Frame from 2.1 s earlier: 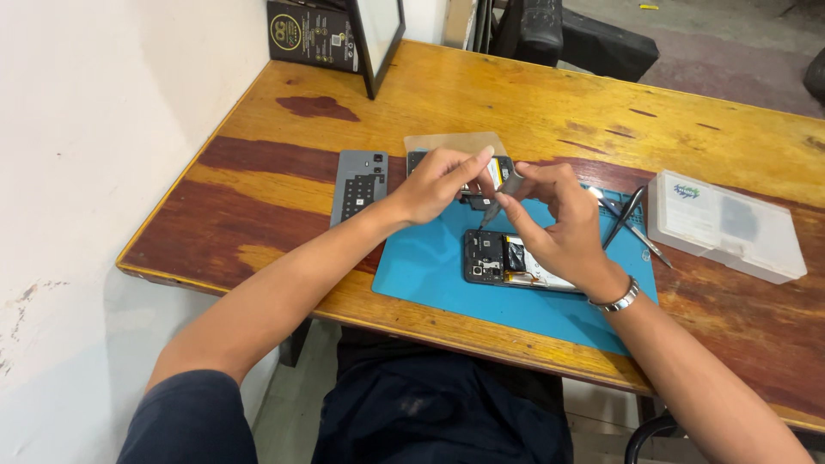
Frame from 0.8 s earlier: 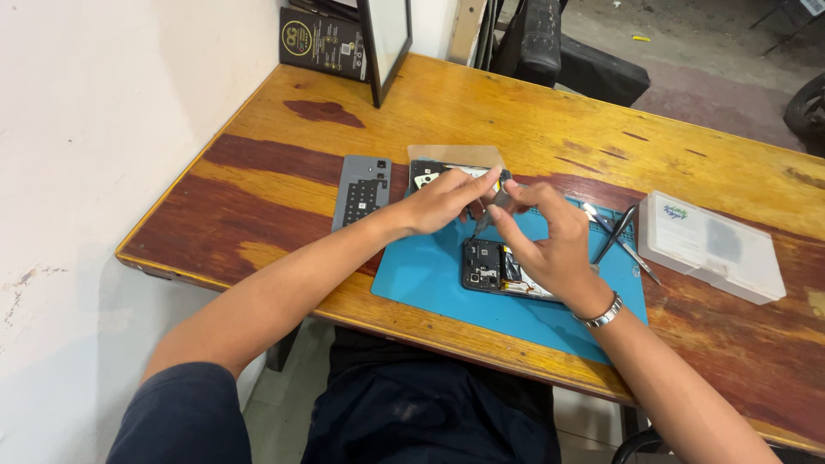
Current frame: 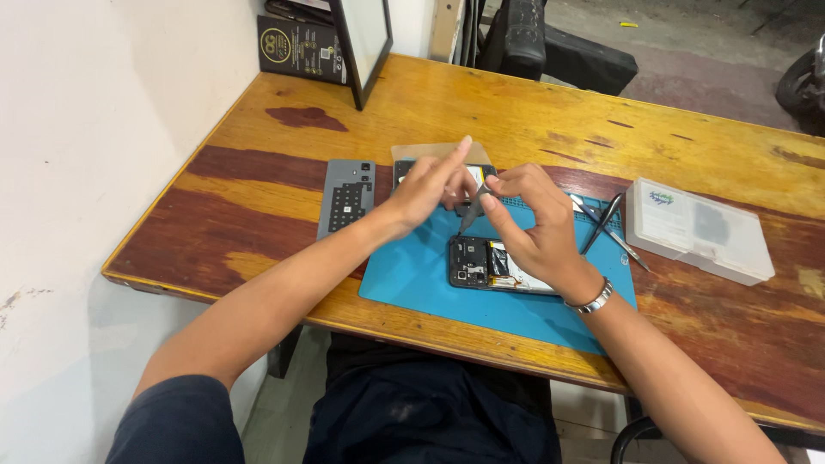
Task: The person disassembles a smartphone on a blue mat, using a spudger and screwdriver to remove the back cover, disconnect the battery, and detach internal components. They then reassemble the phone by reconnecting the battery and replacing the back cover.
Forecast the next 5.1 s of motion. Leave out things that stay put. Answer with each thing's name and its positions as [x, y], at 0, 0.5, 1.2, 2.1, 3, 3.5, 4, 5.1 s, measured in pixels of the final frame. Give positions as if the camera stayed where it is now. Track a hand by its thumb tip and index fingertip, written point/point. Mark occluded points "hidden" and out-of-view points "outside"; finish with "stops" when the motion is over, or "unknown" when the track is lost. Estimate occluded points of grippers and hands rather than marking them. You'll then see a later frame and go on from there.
black smartphone with exposed battery: [505, 266] [505, 266] [505, 266] [505, 266] [505, 266] [515, 269] [512, 264] [484, 241]
silver precision screwdriver: [473, 210] [475, 212] [476, 213] [463, 206] [492, 266] [540, 203] [533, 210] hidden
left hand: [460, 144]/[455, 198] [471, 161]/[468, 207] [479, 179]/[460, 218] [472, 173]/[447, 215] [475, 185]/[459, 214] [473, 285]/[468, 231] [469, 291]/[467, 233] [448, 276]/[439, 215]
right hand: [485, 201]/[495, 195] [491, 201]/[501, 197] [490, 204]/[504, 193] [489, 197]/[494, 192] [500, 272]/[492, 257] [552, 214]/[558, 207] [538, 224]/[544, 216] [516, 264]/[513, 216]

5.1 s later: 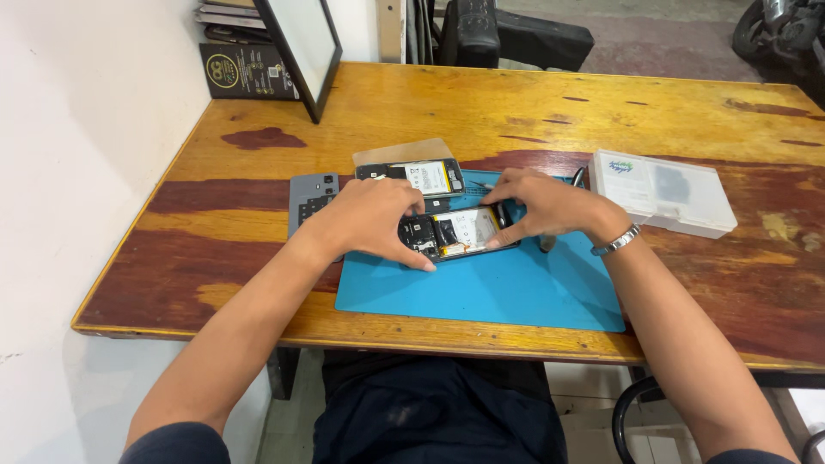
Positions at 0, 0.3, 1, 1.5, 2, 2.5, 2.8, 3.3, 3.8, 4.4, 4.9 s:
black smartphone with exposed battery: [458, 232] [462, 236] [462, 221] [461, 240] [465, 247] [469, 212] [468, 203] [465, 206] [461, 193] [449, 210] [462, 207]
left hand: [426, 272]/[411, 212] [425, 275]/[413, 209] [429, 234]/[425, 210] [420, 278]/[436, 221] [430, 277]/[431, 219] [433, 237]/[437, 170] [431, 222]/[434, 174] [420, 157]/[416, 196] [390, 129]/[415, 182] [424, 183]/[442, 210] [423, 237]/[456, 176]
right hand: [493, 250]/[486, 203] [492, 260]/[494, 204] [489, 238]/[502, 221] [492, 282]/[484, 223] [494, 278]/[482, 225] [502, 243]/[489, 197] [501, 229]/[486, 191] [522, 127]/[473, 185] [545, 116]/[478, 180] [489, 170]/[466, 196] [527, 142]/[486, 161]

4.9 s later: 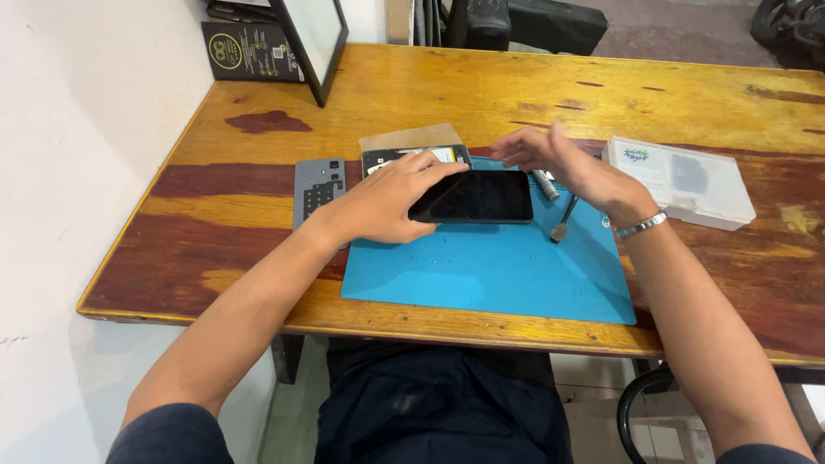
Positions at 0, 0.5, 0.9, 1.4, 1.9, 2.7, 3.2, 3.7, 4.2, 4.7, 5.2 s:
black smartphone with exposed battery: [470, 197] [471, 185] [459, 160] [457, 171] [446, 168] [436, 160] [436, 158] [435, 155] stops
blue metal-tipped spudger: hidden hidden hidden hidden hidden hidden [605, 210] [604, 207] [571, 122] [561, 93] [546, 232]
black-handled cleaning brush: [567, 213] [567, 213] [567, 213] [567, 213] [567, 213] [567, 213] [567, 213] [566, 209] [562, 202] [559, 195] [556, 187]
left hand: [430, 227]/[465, 165] [444, 217]/[463, 166] [443, 178]/[457, 168] [427, 142]/[454, 188] [417, 138]/[450, 177] [408, 129]/[446, 167] [396, 115]/[450, 138] [393, 112]/[447, 137] [391, 112]/[446, 137] [389, 110]/[446, 135] [384, 110]/[441, 134]
right hand: [540, 131]/[496, 150] [521, 152]/[506, 140] [523, 143]/[528, 138] [508, 145]/[512, 139] [502, 169]/[506, 163] [541, 196]/[538, 190] [569, 169]/[569, 168] [567, 188]/[578, 176] [571, 129]/[577, 126] [560, 106]/[564, 100] [530, 214]/[535, 214]

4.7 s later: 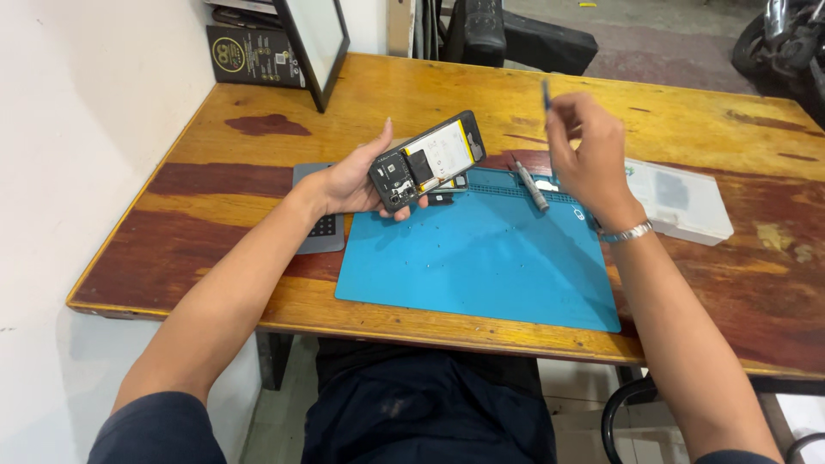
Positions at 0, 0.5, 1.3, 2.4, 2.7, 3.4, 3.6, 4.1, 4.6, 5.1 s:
black smartphone with exposed battery: [427, 160] [424, 159] [422, 158] [422, 158] [423, 159] [422, 159] [422, 159] [417, 149] [404, 126] [407, 126]
blue metal-tipped spudger: [549, 106] [534, 238] [470, 251] [479, 279] [480, 283] [445, 269] [439, 270] [418, 241] [417, 213] [412, 221]
left hand: [386, 117]/[439, 143] [380, 116]/[435, 141] [382, 116]/[433, 152] [381, 117]/[434, 155] [382, 116]/[435, 159] [381, 116]/[434, 155] [379, 115]/[433, 154] [371, 111]/[429, 153] [348, 94]/[420, 134] [344, 96]/[420, 128]
right hand: [548, 118]/[551, 113] [519, 221]/[524, 221] [459, 227]/[465, 227] [510, 278]/[509, 269] [516, 279]/[511, 272] [476, 269]/[470, 263] [472, 270]/[465, 264] [447, 242]/[441, 236] [444, 219]/[439, 214] [445, 226]/[440, 219]

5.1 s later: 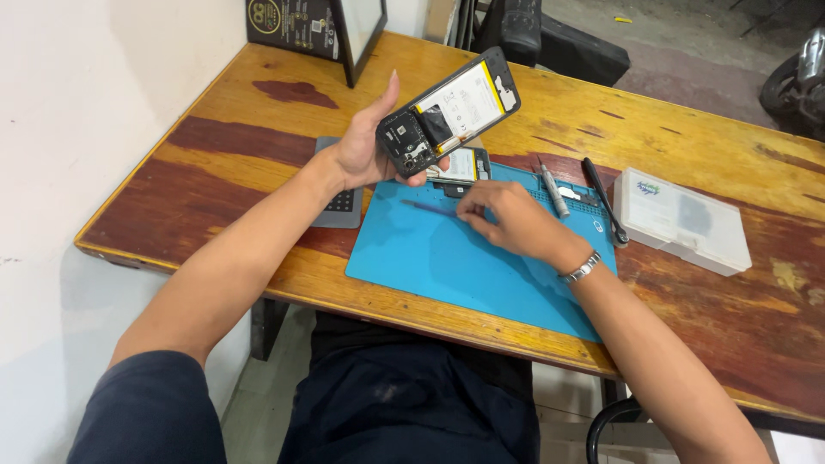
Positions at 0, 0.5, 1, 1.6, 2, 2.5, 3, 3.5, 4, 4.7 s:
black smartphone with exposed battery: [449, 112] [461, 183] [468, 231] [495, 152] [425, 162] [442, 185] [450, 182] [452, 181] [455, 182] [459, 180]
blue metal-tipped spudger: [438, 210] [543, 151] [561, 165] [573, 170] [585, 174] [546, 171] [533, 138] [514, 171] [512, 169] [506, 160]
left hand: [391, 71]/[461, 117] [437, 138]/[464, 191] [460, 182]/[453, 244] [449, 123]/[464, 148] [454, 126]/[442, 130] [439, 126]/[467, 151] [459, 126]/[470, 153] [458, 132]/[473, 147] [464, 138]/[471, 142] [468, 159]/[476, 126]
right hand: [468, 220]/[464, 212] [556, 171]/[556, 162] [566, 179]/[570, 172] [506, 174]/[496, 182] [467, 236]/[472, 187] [556, 179]/[559, 181] [532, 147]/[528, 130] [494, 177]/[484, 151] [500, 177]/[491, 151] [500, 170]/[491, 155]

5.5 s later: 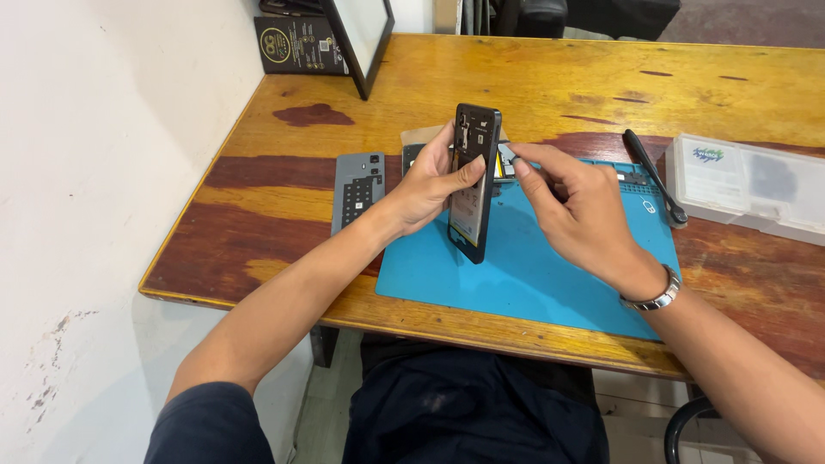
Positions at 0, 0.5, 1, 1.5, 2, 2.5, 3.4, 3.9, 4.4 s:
left hand: [483, 163]/[489, 123] [483, 163]/[489, 124] [484, 163]/[491, 123] [483, 163]/[489, 123] [481, 163]/[490, 121] [479, 171]/[489, 118] [490, 183]/[489, 119] [485, 168]/[494, 137] [482, 167]/[493, 154]
right hand: [518, 166]/[513, 146] [517, 168]/[509, 146] [522, 165]/[512, 142] [516, 171]/[509, 152] [513, 178]/[504, 157] [513, 181]/[502, 158] [514, 167]/[509, 170] [468, 273]/[507, 131] [470, 268]/[515, 134]

